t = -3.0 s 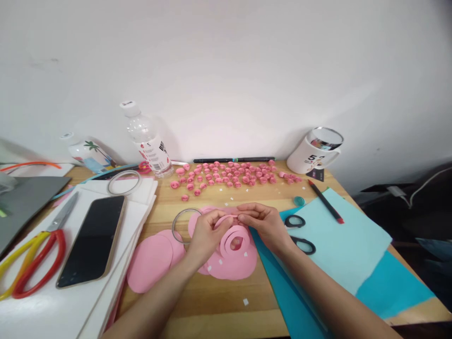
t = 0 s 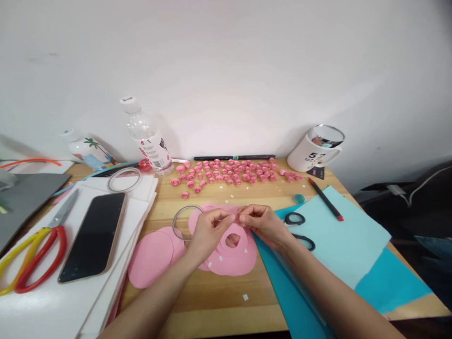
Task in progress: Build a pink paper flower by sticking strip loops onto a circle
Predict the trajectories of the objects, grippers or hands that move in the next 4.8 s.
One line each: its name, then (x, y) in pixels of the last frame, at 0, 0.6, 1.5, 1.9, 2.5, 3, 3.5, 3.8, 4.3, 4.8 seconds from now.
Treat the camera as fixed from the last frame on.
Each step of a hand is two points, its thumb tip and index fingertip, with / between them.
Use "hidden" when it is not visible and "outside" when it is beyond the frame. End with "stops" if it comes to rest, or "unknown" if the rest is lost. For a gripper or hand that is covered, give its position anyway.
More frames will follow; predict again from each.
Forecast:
right hand: (240, 221)/(243, 221) (241, 217)/(239, 209) (240, 216)/(239, 216) (240, 216)/(238, 208) (242, 214)/(243, 215) (242, 215)/(240, 211) (240, 217)/(242, 215) (240, 215)/(237, 211) (240, 215)/(243, 214) (241, 214)/(240, 210)

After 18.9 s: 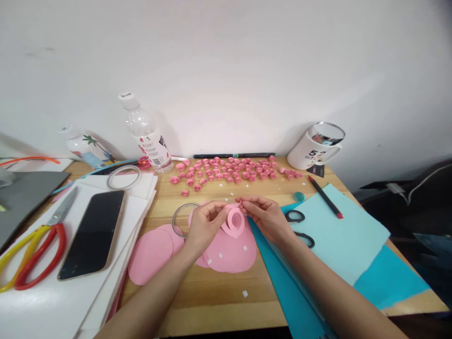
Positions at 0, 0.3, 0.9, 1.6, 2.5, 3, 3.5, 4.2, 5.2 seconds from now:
pink paper spiral strip: (234, 219) (235, 220) (233, 219) (234, 221) (237, 223) (239, 223) (244, 225) (242, 222) (241, 221)
left hand: (231, 209)/(233, 207) (233, 210)/(234, 207) (231, 209)/(230, 212) (235, 210)/(235, 208) (235, 212)/(237, 209) stops

